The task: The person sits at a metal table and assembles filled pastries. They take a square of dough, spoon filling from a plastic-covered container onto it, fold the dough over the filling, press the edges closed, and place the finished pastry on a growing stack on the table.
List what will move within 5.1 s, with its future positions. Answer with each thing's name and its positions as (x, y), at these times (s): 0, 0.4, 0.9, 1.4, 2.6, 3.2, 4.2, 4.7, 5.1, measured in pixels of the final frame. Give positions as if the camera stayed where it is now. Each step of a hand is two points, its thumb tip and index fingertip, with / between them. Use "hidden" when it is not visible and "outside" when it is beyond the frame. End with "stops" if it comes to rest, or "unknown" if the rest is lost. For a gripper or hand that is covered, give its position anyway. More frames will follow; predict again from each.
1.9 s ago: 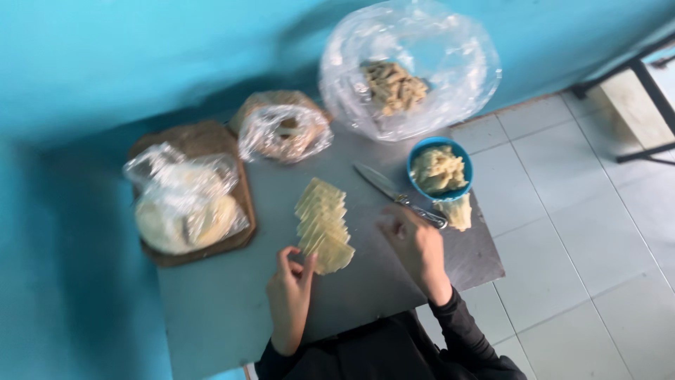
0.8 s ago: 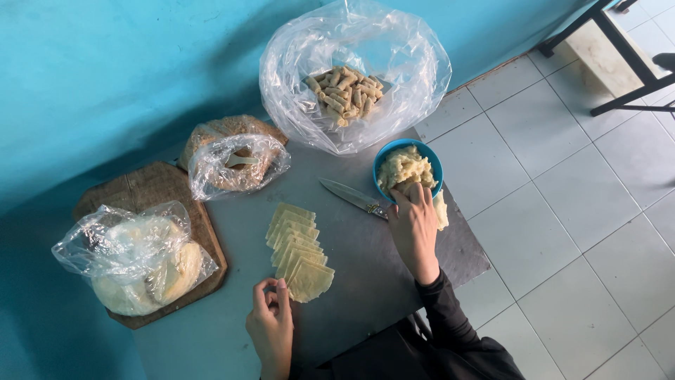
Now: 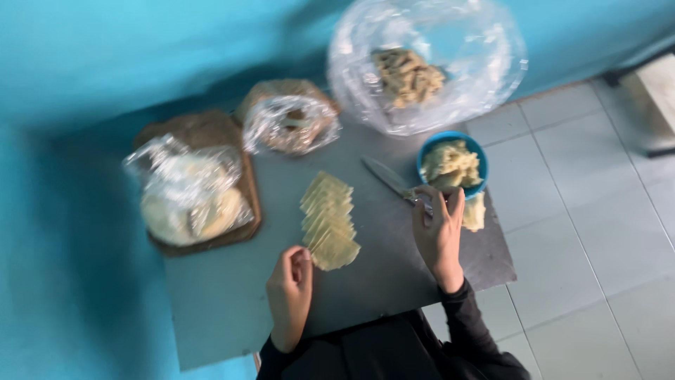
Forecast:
left hand: (308, 254)/(301, 250) (329, 264)/(327, 245) (342, 272)/(329, 243) (342, 272)/(328, 244) (341, 269)/(331, 243) (324, 269)/(322, 253) (322, 269)/(322, 256) (321, 270)/(317, 243) (316, 236)/(313, 206)
right hand: (420, 202)/(420, 189) (366, 230)/(343, 216) (362, 223)/(326, 223) (358, 234)/(331, 224) (343, 209)/(328, 179) (420, 198)/(431, 176) (416, 200)/(430, 183) (352, 223)/(335, 197) (348, 206)/(326, 187)

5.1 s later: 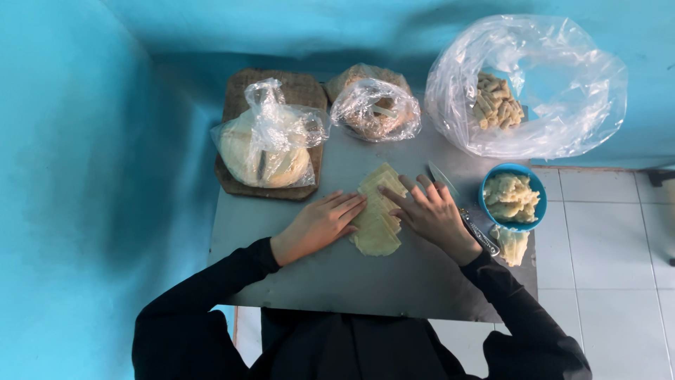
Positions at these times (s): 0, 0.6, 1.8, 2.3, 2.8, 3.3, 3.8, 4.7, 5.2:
right hand: (393, 212)/(382, 187) (392, 221)/(377, 195) (413, 200)/(424, 175) (467, 216)/(483, 199) (469, 219)/(478, 210) (451, 213)/(485, 197) (387, 195)/(386, 165) (396, 189)/(395, 163) (404, 183)/(399, 166)

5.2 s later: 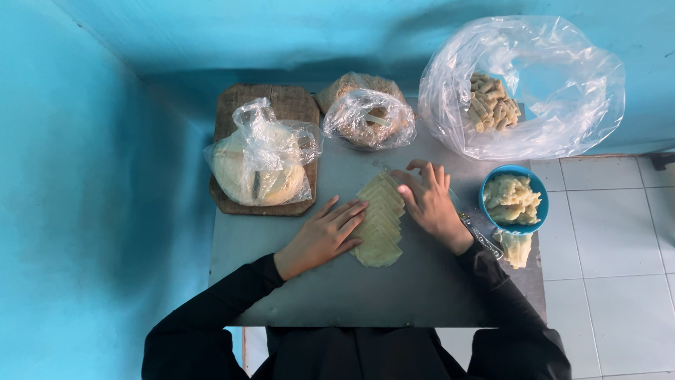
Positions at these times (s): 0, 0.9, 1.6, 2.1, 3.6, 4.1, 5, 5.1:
right hand: (400, 189)/(394, 173) (389, 198)/(383, 171) (399, 213)/(390, 189) (389, 258)/(379, 234) (486, 222)/(491, 214) (469, 219)/(493, 215) (397, 258)/(388, 232) (400, 256)/(394, 226)

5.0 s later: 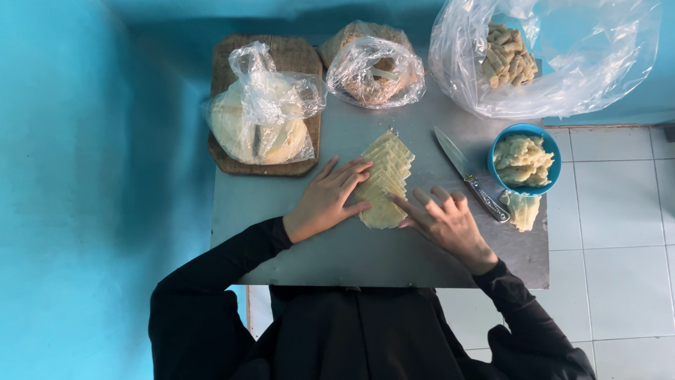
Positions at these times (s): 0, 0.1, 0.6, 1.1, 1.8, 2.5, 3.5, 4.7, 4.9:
small pale plastic spoon: (385, 74) (385, 74) (385, 74) (385, 74) (385, 74) (385, 74) (394, 80) (409, 75) (416, 82)
left hand: (370, 207)/(363, 179) (371, 207)/(363, 180) (370, 207)/(365, 179) (371, 206)/(366, 178) (371, 207)/(366, 179) (369, 206)/(364, 180) (364, 225)/(368, 204) (365, 226)/(367, 218) (362, 226)/(368, 214)
right hand: (401, 223)/(393, 197) (403, 221)/(399, 192) (393, 214)/(380, 188) (396, 188)/(383, 163) (400, 152)/(389, 126) (397, 181)/(389, 156) (385, 80)/(387, 69) (443, 75)/(430, 74) (457, 85)/(443, 84)

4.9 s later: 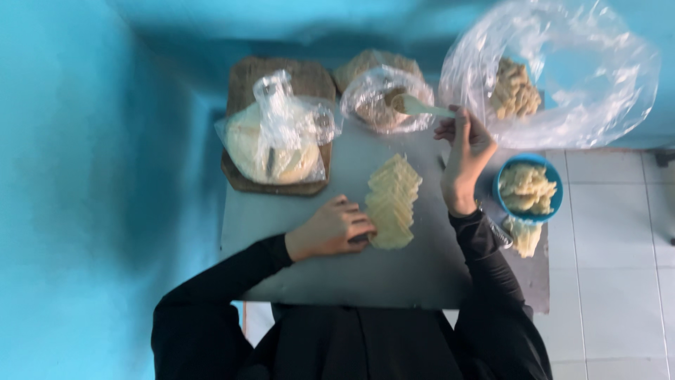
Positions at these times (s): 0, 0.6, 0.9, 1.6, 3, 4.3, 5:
small pale plastic spoon: (423, 108) (409, 225) (402, 227) (392, 236) (387, 109) stops
right hand: (462, 112)/(448, 110) (444, 222)/(435, 220) (432, 231)/(428, 227) (418, 253)/(417, 251) (413, 204)/(414, 195) (394, 253)/(389, 236) (393, 256)/(386, 241)

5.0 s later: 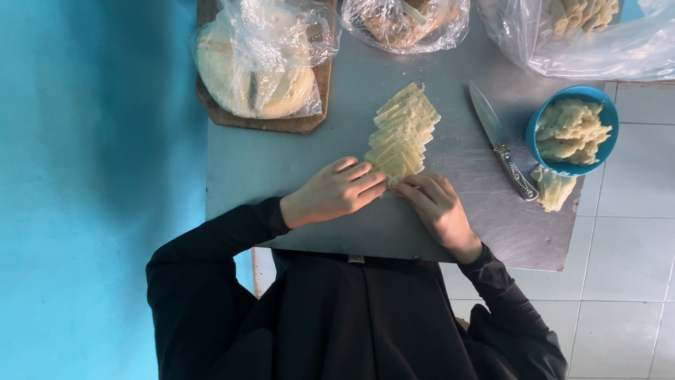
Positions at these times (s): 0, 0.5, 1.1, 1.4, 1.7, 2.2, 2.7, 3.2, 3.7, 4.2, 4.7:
left hand: (370, 191)/(381, 183) (367, 193)/(392, 185) (368, 200)/(384, 186) (380, 208)/(380, 183) (382, 190)/(384, 181) (381, 184)/(380, 173) (369, 186)/(379, 178) (380, 189)/(380, 179) stops
right hand: (405, 199)/(398, 183) (411, 205)/(402, 187) (414, 213)/(398, 195) (404, 194)/(406, 183) (404, 188)/(409, 175) (402, 187)/(409, 179) (413, 200)/(402, 181) (403, 199)/(398, 182) (406, 180)/(404, 173) (402, 181)/(398, 173) (413, 195)/(405, 177)

